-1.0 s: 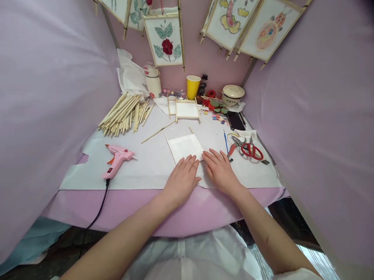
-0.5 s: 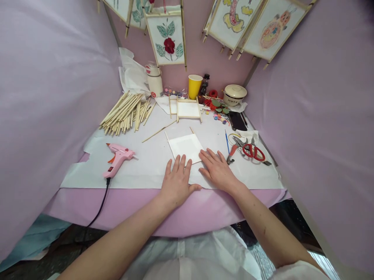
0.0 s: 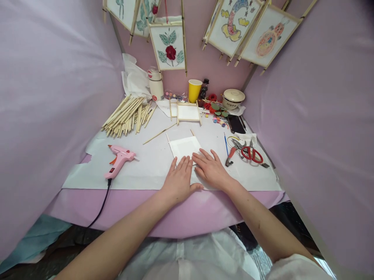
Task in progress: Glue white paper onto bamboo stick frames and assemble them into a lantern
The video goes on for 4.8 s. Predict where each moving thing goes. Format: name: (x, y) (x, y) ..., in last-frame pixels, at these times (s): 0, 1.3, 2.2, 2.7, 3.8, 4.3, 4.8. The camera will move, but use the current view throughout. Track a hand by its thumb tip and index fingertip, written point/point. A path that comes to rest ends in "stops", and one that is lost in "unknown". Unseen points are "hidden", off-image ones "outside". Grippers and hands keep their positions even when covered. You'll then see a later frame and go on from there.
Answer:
white paper panel with bamboo frame: (185, 149) (185, 147) (193, 153) stops
left hand: (203, 185)/(193, 160) (197, 184)/(188, 159) (196, 158)/(186, 143) (196, 160)/(190, 142) (189, 151)/(190, 145) (192, 161)/(187, 141) (187, 163)/(185, 142)
right hand: (197, 167)/(191, 157) (200, 150)/(199, 146) (205, 147)/(205, 133) (194, 151)/(195, 139) (201, 149)/(195, 143) (197, 161)/(199, 138) (205, 161)/(204, 139)

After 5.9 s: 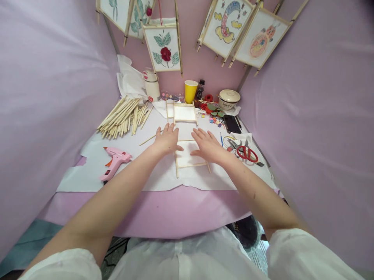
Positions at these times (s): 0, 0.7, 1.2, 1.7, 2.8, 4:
white paper panel with bamboo frame: (191, 153) (191, 153) (191, 153) (191, 153) (191, 153) (189, 135)
left hand: (182, 150)/(179, 130) (172, 152)/(177, 144) (172, 154)/(177, 144) (171, 152)/(177, 144) (172, 152)/(175, 144) (172, 146)/(175, 140)
right hand: (192, 155)/(191, 135) (172, 172)/(176, 151) (171, 164)/(174, 147) (186, 157)/(192, 143) (186, 158)/(188, 143) (202, 142)/(200, 137)

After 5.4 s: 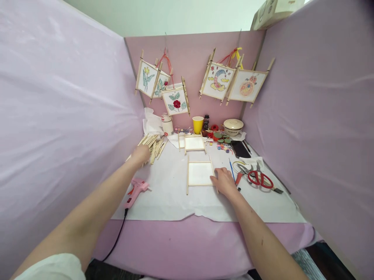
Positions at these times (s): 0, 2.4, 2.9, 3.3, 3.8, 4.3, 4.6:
white paper panel with bamboo frame: (195, 144) hidden (199, 161) (201, 173) stops
white paper panel with bamboo frame: (184, 142) hidden (198, 163) (200, 176) stops
thin bamboo stick: (165, 165) (165, 165) (165, 165) (158, 167) hidden hidden hidden
right hand: (213, 176)/(215, 171) (212, 176)/(213, 171) (223, 169)/(218, 164) (215, 171)/(214, 169) stops

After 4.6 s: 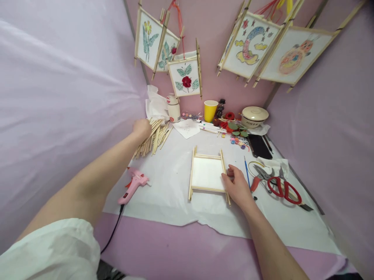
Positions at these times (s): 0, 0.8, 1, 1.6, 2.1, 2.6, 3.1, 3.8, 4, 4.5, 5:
white paper panel with bamboo frame: (207, 177) (207, 177) (207, 177) (207, 177) (207, 177) (207, 177) (215, 180) (209, 155) (208, 153) (207, 152) (206, 156)
white paper panel with bamboo frame: (207, 173) (207, 173) (207, 173) (207, 173) (207, 173) (207, 173) (214, 172) (209, 162) (208, 161) (206, 159) (204, 163)
white paper panel with bamboo frame: (207, 175) (207, 175) (207, 175) (207, 175) (207, 175) (207, 175) (214, 175) (209, 158) (207, 157) (206, 155) (204, 159)
pink hot glue gun: (135, 182) (134, 186) (136, 184) (126, 179) (127, 178) (125, 175) stops
left hand: (155, 129)/(150, 128) (132, 189)/(127, 189) (140, 194)/(130, 185) (119, 194)/(117, 182) (118, 193)/(120, 187) (176, 182)/(172, 169) (207, 175)/(203, 166) (196, 162)/(195, 156) (198, 163)/(196, 158) (194, 160)/(193, 155) (192, 162)/(192, 154)
right hand: (224, 174)/(228, 166) (222, 178)/(228, 168) (222, 178)/(227, 167) (221, 179)/(225, 169) (221, 179)/(225, 169) (225, 176)/(228, 166) (227, 177)/(225, 168) (216, 165)/(218, 154) (216, 165)/(218, 155) (219, 167)/(223, 148) (216, 170)/(223, 153)

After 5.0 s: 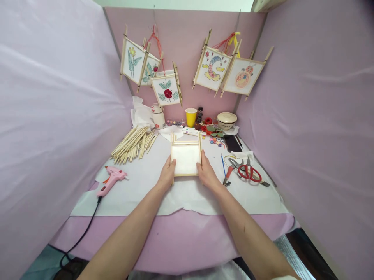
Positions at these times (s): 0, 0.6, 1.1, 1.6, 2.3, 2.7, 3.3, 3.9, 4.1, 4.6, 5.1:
white paper panel with bamboo frame: (186, 152) (188, 169) (188, 169) (188, 169) (188, 169) (188, 169) (186, 167) (186, 152) stops
white paper panel with bamboo frame: (186, 159) (184, 159) (179, 158) (180, 161) (182, 163) (189, 168) (188, 163) (187, 155) stops
white paper panel with bamboo frame: (186, 156) (187, 159) (204, 151) (224, 142) (203, 150) (186, 163) (188, 160) (187, 158) stops
right hand: (196, 164)/(201, 150) (200, 161)/(200, 152) (214, 156)/(214, 148) (232, 152)/(234, 146) (198, 136)/(193, 138) (176, 155)/(170, 160) (196, 156)/(198, 153) (191, 157)/(196, 147) (192, 156)/(194, 149) (197, 153)/(196, 147) (196, 153)/(197, 147)

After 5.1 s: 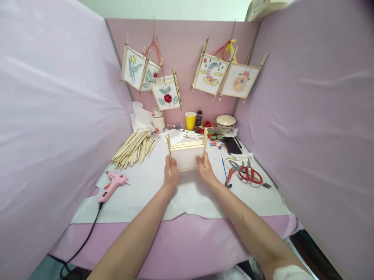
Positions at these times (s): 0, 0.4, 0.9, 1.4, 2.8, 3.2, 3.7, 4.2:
left hand: (174, 158)/(176, 156) (176, 157)/(177, 156) (175, 159)/(176, 157) (179, 161)/(177, 161) (171, 151)/(174, 144) (177, 147)/(178, 142) (178, 156)/(179, 153) (179, 154)/(182, 153)
right hand: (198, 156)/(198, 150) (197, 156)/(198, 149) (199, 169)/(198, 151) (202, 141)/(206, 134) (199, 141)/(200, 137) (198, 148)/(201, 139) (197, 158)/(199, 153) (205, 152)/(200, 153)

